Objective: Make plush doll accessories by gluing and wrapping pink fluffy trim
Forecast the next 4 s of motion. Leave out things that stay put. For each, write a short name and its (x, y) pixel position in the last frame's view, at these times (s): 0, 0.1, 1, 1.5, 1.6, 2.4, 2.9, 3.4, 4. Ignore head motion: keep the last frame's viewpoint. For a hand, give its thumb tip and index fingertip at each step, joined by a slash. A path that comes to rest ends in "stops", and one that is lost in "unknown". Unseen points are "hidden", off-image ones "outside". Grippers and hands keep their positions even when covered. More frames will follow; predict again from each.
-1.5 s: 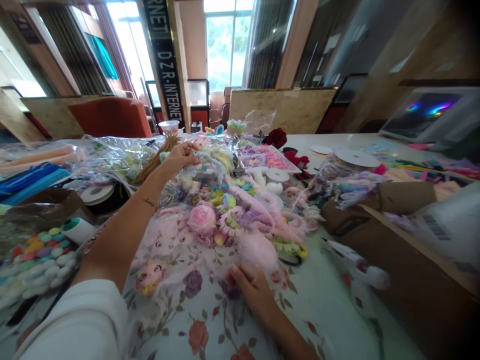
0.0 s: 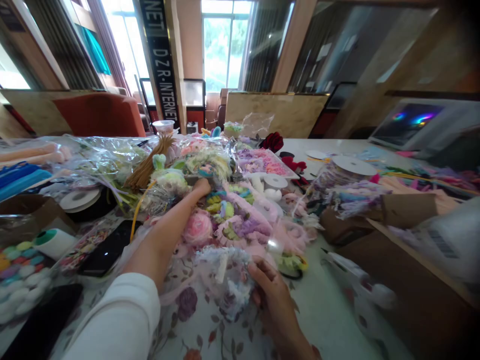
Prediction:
pale blue fluffy lace trim: (227, 273) (226, 275) (222, 282) (231, 282) (231, 286) (258, 259) (250, 266) (222, 291) (207, 279)
pastel trim with yellow strip: hidden hidden (167, 162) (213, 243) (214, 245) hidden hidden hidden hidden
right hand: (247, 263)/(245, 272) (246, 263)/(245, 272) (244, 276)/(242, 274) (254, 281)/(253, 275) (252, 283)/(251, 277) (290, 257)/(280, 263) (276, 261)/(266, 266) (243, 297)/(240, 288) (222, 285)/(223, 273)

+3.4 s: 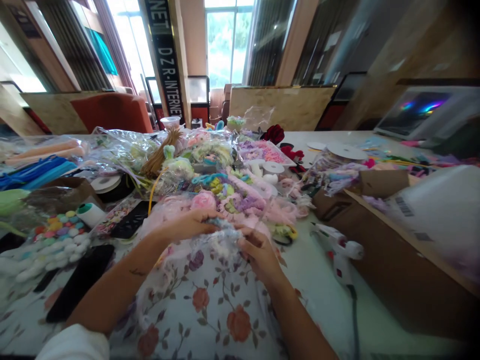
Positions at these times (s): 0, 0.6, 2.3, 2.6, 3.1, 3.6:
pale blue fluffy lace trim: (224, 236) (213, 228) (215, 205) (217, 206) (213, 211) (214, 213)
left hand: (222, 229)/(229, 224) (206, 210)/(208, 212) (188, 220)/(193, 220) (184, 200)/(189, 191) (205, 217)/(213, 200) (200, 205)/(207, 196)
right hand: (240, 238)/(238, 237) (224, 228)/(225, 224) (230, 204)/(231, 201) (225, 206)/(226, 206) (227, 205)/(229, 199) (223, 211)/(227, 212)

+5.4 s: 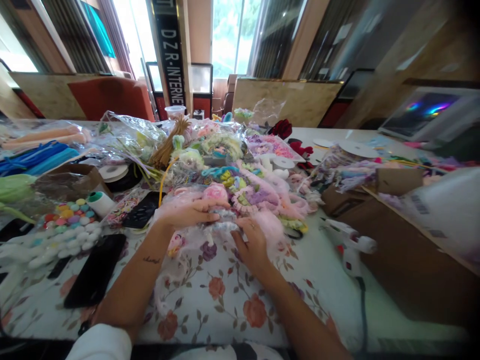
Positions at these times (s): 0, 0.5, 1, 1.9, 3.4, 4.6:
pale blue fluffy lace trim: (223, 226) (250, 215) (273, 216) (231, 226) (220, 217) (224, 216)
plush doll head with painted face: (175, 243) (175, 243) (178, 245) (245, 256) (225, 231) (227, 228)
left hand: (219, 218)/(230, 208) (170, 226)/(158, 242) (185, 247)/(173, 236) (238, 254)/(230, 218) (217, 226)/(208, 217) (209, 225)/(209, 225)
right hand: (236, 230)/(231, 226) (258, 214)/(257, 222) (270, 214)/(262, 222) (239, 226)/(235, 219) (239, 226)/(237, 212) (225, 235)/(237, 218)

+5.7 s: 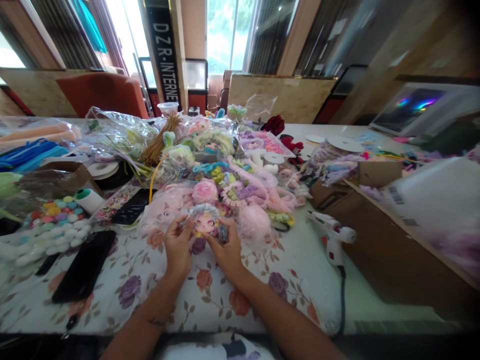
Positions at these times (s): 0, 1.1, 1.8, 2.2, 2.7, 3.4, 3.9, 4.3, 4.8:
left hand: (193, 218)/(188, 216) (202, 223)/(193, 209) (203, 224)/(196, 210) (201, 224)/(193, 212) (205, 226)/(196, 213) (195, 220)/(193, 219) (197, 222)/(194, 220) (196, 221)/(193, 220) (209, 229)/(199, 214)
right hand: (207, 233)/(217, 221) (222, 222)/(222, 218) (222, 220)/(221, 214) (221, 223)/(220, 218) (212, 229)/(223, 216) (212, 230)/(221, 218) (214, 231)/(221, 217) (213, 231)/(221, 217) (222, 218)/(221, 213)

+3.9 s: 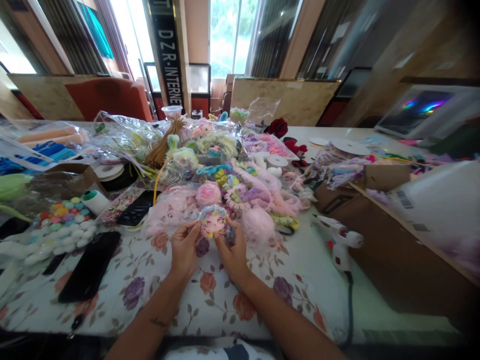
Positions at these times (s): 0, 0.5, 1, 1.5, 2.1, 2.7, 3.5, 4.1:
pale blue fluffy lace trim: (215, 212) (214, 212) (209, 218) (211, 196) (213, 165) (227, 205) hidden hidden
plush doll head with painted face: (213, 223) (213, 223) (211, 231) (202, 224) (157, 215) (203, 204) (211, 216) (213, 218)
left hand: (201, 224)/(198, 222) (200, 223)/(197, 222) (213, 231)/(203, 217) (199, 223)/(193, 211) (150, 215)/(157, 203) (196, 203)/(196, 193) (205, 212)/(208, 201) (208, 215)/(210, 202)
right hand: (218, 233)/(225, 220) (216, 234)/(225, 220) (226, 221)/(224, 215) unknown

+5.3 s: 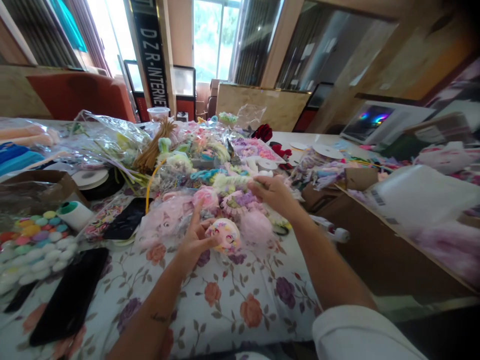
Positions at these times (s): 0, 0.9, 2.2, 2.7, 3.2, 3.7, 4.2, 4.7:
plush doll head with painted face: (224, 236) (219, 231) (218, 228) (210, 225) (208, 225) (212, 227) (217, 223) (217, 225)
pale green fluffy lace trim: (230, 183) (217, 217) (217, 217) (210, 213) (209, 212) (212, 214) (219, 212) (219, 212)
left hand: (222, 236)/(201, 199) (220, 228)/(214, 215) (216, 226)/(206, 218) (205, 218)/(195, 218) (203, 219)/(193, 220) (206, 222)/(196, 223) (208, 221)/(204, 219) (208, 221)/(203, 219)
right hand: (247, 184)/(253, 194) (231, 216)/(227, 217) (230, 215)/(228, 214) (224, 221)/(224, 221) (224, 225)/(220, 222) (225, 222)/(226, 228) (232, 220)/(232, 225) (232, 221)/(232, 227)

